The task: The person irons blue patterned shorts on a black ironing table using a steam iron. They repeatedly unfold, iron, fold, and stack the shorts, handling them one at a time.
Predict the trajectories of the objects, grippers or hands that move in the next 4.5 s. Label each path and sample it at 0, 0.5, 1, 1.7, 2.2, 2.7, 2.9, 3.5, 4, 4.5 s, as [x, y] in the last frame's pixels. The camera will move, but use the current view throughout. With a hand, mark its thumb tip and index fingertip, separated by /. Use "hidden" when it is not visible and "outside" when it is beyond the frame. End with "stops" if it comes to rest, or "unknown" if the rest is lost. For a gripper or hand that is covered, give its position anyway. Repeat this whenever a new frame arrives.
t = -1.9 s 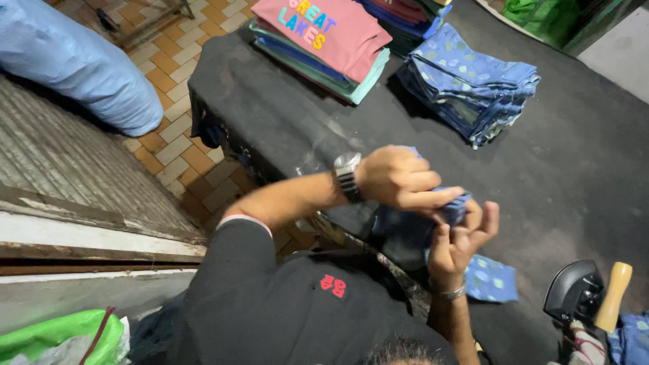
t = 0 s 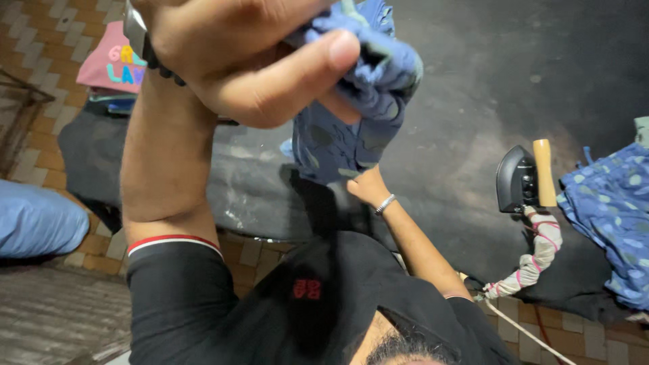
blue patterned drawstring pants: [345, 101] [311, 98] [320, 134] [342, 148] [347, 162] [360, 157] [350, 163] [349, 161] [353, 163] [354, 165]
left hand: [308, 75]/[319, 45] [205, 23]/[193, 6] [207, 53]/[177, 41] [310, 166]/[305, 159] [306, 183]/[298, 178] [303, 181]/[299, 178] [304, 181]/[299, 178] [298, 178]/[291, 179] stops
right hand: [341, 178]/[339, 163] [327, 176]/[327, 165] [449, 165]/[452, 158] [430, 180]/[441, 182] [452, 199]/[469, 199] [479, 175]/[481, 174] [461, 191]/[462, 191] [445, 194]/[457, 198] [449, 192]/[462, 194] [458, 194]/[464, 200]

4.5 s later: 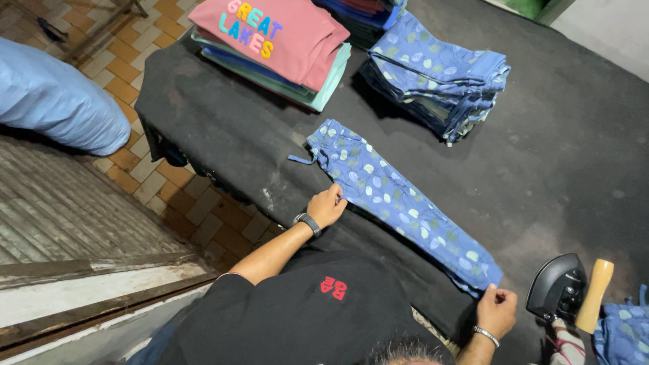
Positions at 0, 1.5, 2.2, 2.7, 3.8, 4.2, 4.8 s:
blue patterned drawstring pants: [402, 207] [417, 146] [425, 188] [424, 190] [422, 192] [412, 190] [416, 192]
black steam iron with wooden handle: [568, 290] [568, 290] [568, 290] [568, 290] [468, 225] [456, 210] [460, 212]
left hand: [345, 199]/[340, 195] [319, 116]/[314, 106] [395, 195]/[393, 186] [416, 215]/[425, 186] [356, 135]/[348, 127] [368, 143]/[368, 137] [377, 148]/[375, 141]
right hand: [492, 282]/[495, 292] [533, 233]/[540, 230] [519, 264]/[527, 270] [509, 248]/[519, 247] [474, 227]/[486, 222] [465, 210]/[476, 208] [467, 210]/[481, 213]

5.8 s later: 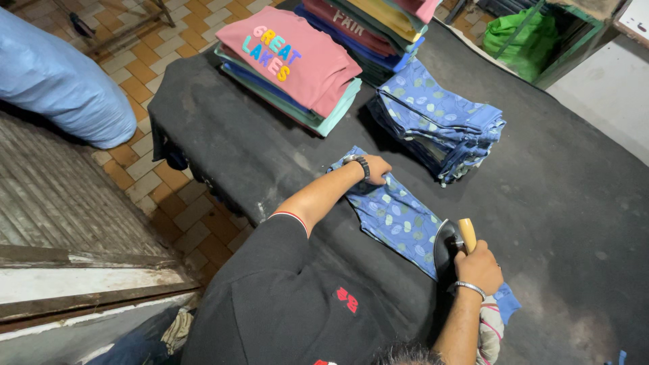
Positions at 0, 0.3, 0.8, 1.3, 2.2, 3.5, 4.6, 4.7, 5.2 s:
blue patterned drawstring pants: [414, 226] [414, 225] [413, 226] [413, 224] [401, 220] [407, 213] [405, 218] [410, 231] [406, 235]
black steam iron with wooden handle: [456, 249] [457, 249] [456, 250] [456, 246] [422, 215] [525, 309] [558, 340] stops
left hand: [383, 181]/[384, 174] [381, 183]/[385, 172] [380, 184]/[377, 176] [381, 182]/[380, 172] [344, 182]/[342, 173] [364, 152]/[367, 148] [339, 179]/[346, 176] [335, 178]/[345, 162] [340, 177]/[331, 166]
right hand: [463, 249]/[477, 252] [464, 248]/[476, 252] [463, 249]/[477, 252] [463, 247]/[477, 250] [424, 213]/[437, 209] [542, 329]/[555, 332] [480, 317]/[485, 317] [488, 330]/[490, 325] [492, 322]/[507, 332]

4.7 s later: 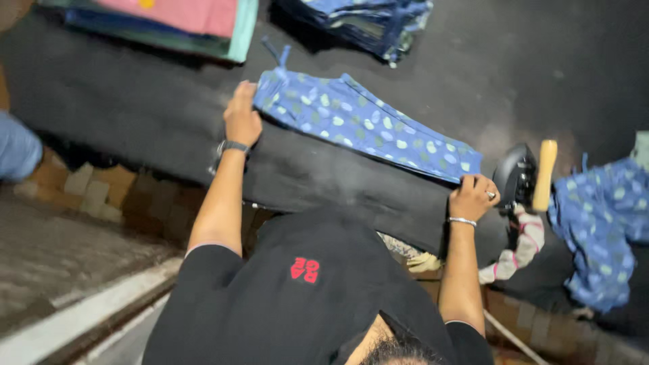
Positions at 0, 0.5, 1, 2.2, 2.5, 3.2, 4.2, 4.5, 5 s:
blue patterned drawstring pants: [363, 124] [363, 129] [362, 127] [359, 127] [368, 116] [334, 119] [355, 115] [346, 121] [363, 114]
black steam iron with wooden handle: [524, 177] [524, 177] [524, 177] [524, 160] [528, 138] [362, 104] [287, 112] [422, 137] [529, 148]
left hand: [254, 110]/[255, 86] [263, 105]/[246, 96] [374, 138]/[368, 107] [294, 120]/[286, 105] [236, 116]/[226, 108] [254, 103]/[241, 94] [247, 97]/[236, 95] [236, 94]/[227, 96] [351, 115]/[347, 87]
right hand: [463, 186]/[464, 181] [467, 175]/[483, 177] [471, 166]/[485, 168] [518, 163]/[549, 165] [534, 149]/[553, 149] [367, 105]/[375, 92] [301, 111]/[300, 100] [419, 144]/[433, 138] [516, 151]/[538, 139]

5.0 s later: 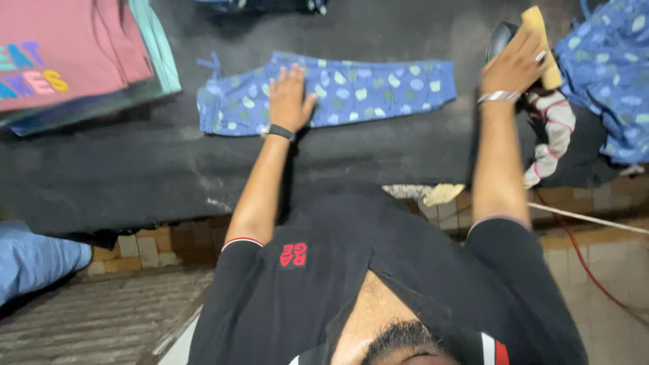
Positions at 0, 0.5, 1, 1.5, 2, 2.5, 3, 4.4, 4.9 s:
blue patterned drawstring pants: [327, 91] [329, 93] [264, 106] [263, 97] [264, 98] [265, 96] [269, 95] [264, 97] [265, 102]
black steam iron with wooden handle: [519, 53] [518, 62] [518, 62] [518, 62] [518, 62] [518, 62] [520, 59] [403, 42] [458, 73]
left hand: [314, 98]/[299, 72] [344, 99]/[328, 69] [332, 81]/[308, 65] [226, 119]/[221, 121] [228, 119]/[220, 119] [229, 118]/[220, 116] [211, 118]/[202, 116] [204, 124]/[201, 123] [195, 132]/[195, 133]
right hand: [503, 63]/[523, 39] [447, 86]/[461, 86] [389, 63]/[390, 53] [301, 128]/[299, 97] [325, 125]/[318, 109] [309, 123]/[317, 96] [515, 65]/[551, 57] [424, 44]/[444, 31] [316, 125]/[334, 123]

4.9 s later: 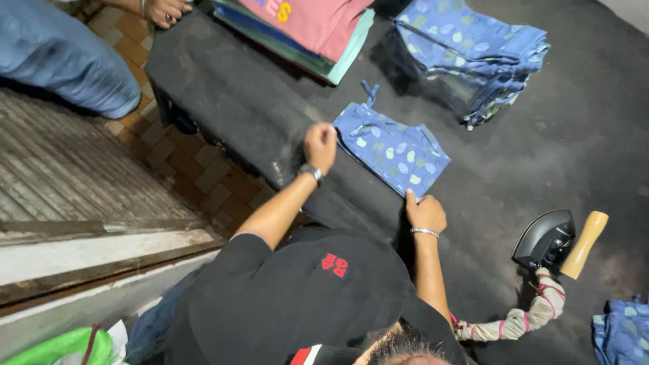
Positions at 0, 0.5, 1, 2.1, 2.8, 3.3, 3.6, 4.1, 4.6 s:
blue patterned drawstring pants: [391, 151] [391, 149] [482, 209] [467, 198] [417, 169] [380, 152] [379, 147] outside [473, 37]
left hand: [334, 129]/[333, 129] [421, 192]/[429, 177] [451, 193]/[465, 187] [408, 175]/[408, 176] [365, 127]/[384, 126] [345, 133]/[342, 125] [350, 124]/[344, 111] outside [419, 2]/outside
right hand: [409, 196]/[421, 206] [431, 197]/[443, 194] [509, 219]/[482, 190] [425, 187]/[428, 177] [484, 209]/[489, 196] [410, 196]/[415, 193] [417, 187]/[412, 183] [532, 56]/[536, 50] [517, 106]/[526, 100]

